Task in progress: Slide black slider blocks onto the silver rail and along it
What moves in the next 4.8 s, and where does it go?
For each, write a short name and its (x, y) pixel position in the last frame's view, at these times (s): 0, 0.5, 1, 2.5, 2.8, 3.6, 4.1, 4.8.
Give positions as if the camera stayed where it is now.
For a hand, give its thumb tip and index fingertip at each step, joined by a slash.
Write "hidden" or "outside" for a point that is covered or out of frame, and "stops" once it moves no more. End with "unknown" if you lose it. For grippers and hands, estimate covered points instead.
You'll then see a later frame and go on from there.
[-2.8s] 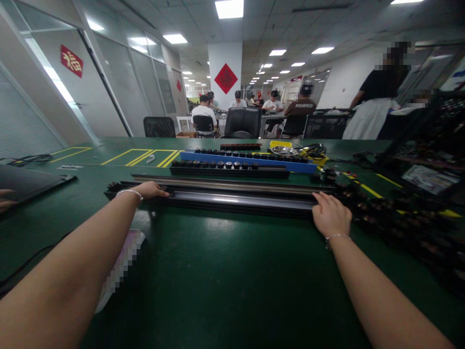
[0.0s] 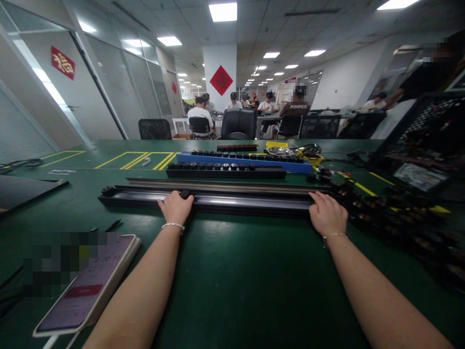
black slider block: (185, 195) (188, 195) (190, 195) (203, 195) (203, 195) (209, 195) (210, 195) (215, 195)
left hand: (192, 195)/(183, 196) (194, 194)/(187, 196) (195, 194)/(187, 198) (210, 195)/(201, 198) (209, 195)/(202, 197) (211, 197)/(206, 194) (212, 198)/(207, 193) (216, 198)/(212, 193)
right hand: (316, 204)/(310, 194) (315, 204)/(310, 193) (315, 204)/(311, 194) (316, 201)/(314, 193) (315, 201)/(313, 192) (301, 200)/(299, 192) (301, 200)/(299, 192) (296, 199)/(299, 192)

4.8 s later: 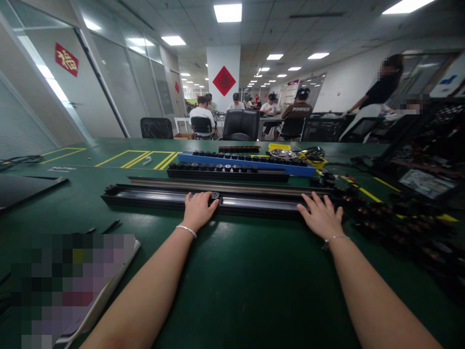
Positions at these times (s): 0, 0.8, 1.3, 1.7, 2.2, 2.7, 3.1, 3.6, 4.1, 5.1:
black slider block: (216, 197) (221, 197) (226, 198) (228, 199) (231, 199) (235, 199) (236, 199) (240, 200) stops
left hand: (217, 200)/(213, 195) (220, 201)/(217, 198) (221, 202)/(220, 201) (223, 204)/(219, 205) (225, 207)/(223, 206) (228, 212)/(229, 203) (229, 215)/(231, 202) (230, 217)/(234, 203) (230, 217)/(234, 202) (234, 220)/(237, 202)

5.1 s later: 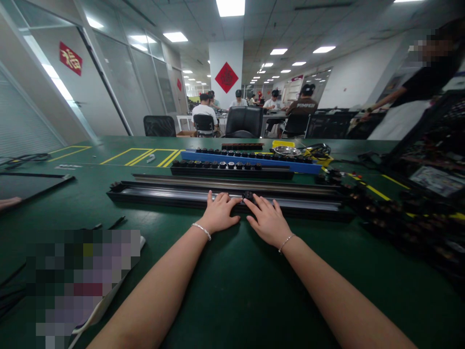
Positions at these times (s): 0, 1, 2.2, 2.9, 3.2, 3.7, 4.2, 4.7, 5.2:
black slider block: (248, 196) (251, 196) (263, 197) (268, 198) (269, 198) (275, 198) (281, 199) (287, 199) (289, 199)
right hand: (249, 216)/(244, 200) (255, 216)/(247, 200) (262, 215)/(259, 200) (266, 213)/(262, 198) (266, 213)/(262, 199) (270, 212)/(267, 199) (275, 211)/(273, 199) (282, 207)/(280, 199) (284, 199)/(290, 203)

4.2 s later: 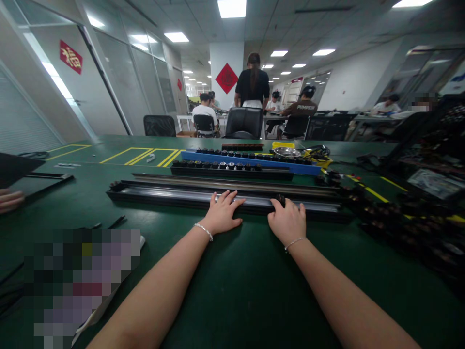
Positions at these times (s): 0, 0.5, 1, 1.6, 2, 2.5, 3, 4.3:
black slider block: (280, 200) (286, 200) (288, 200) (292, 201) (301, 201) (310, 202) (313, 203) (327, 204)
right hand: (275, 211)/(272, 200) (281, 208)/(279, 200) (283, 200)/(289, 204) (286, 200)/(292, 205) (295, 201)/(302, 203) (305, 201)/(312, 204) (307, 202)/(314, 204) (320, 203)/(327, 204)

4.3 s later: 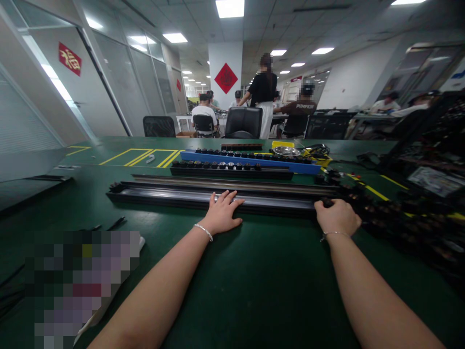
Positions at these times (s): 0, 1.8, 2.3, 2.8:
black slider block: (327, 203) hidden (362, 207) (376, 209)

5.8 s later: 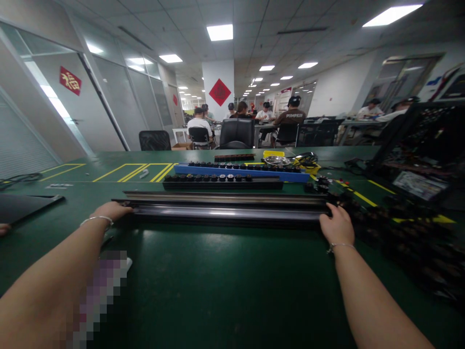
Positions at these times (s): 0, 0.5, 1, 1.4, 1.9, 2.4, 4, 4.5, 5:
black slider block: (124, 204) (126, 204) (128, 205) (133, 205) (138, 206) (144, 206) (162, 208) (170, 208) (174, 208)

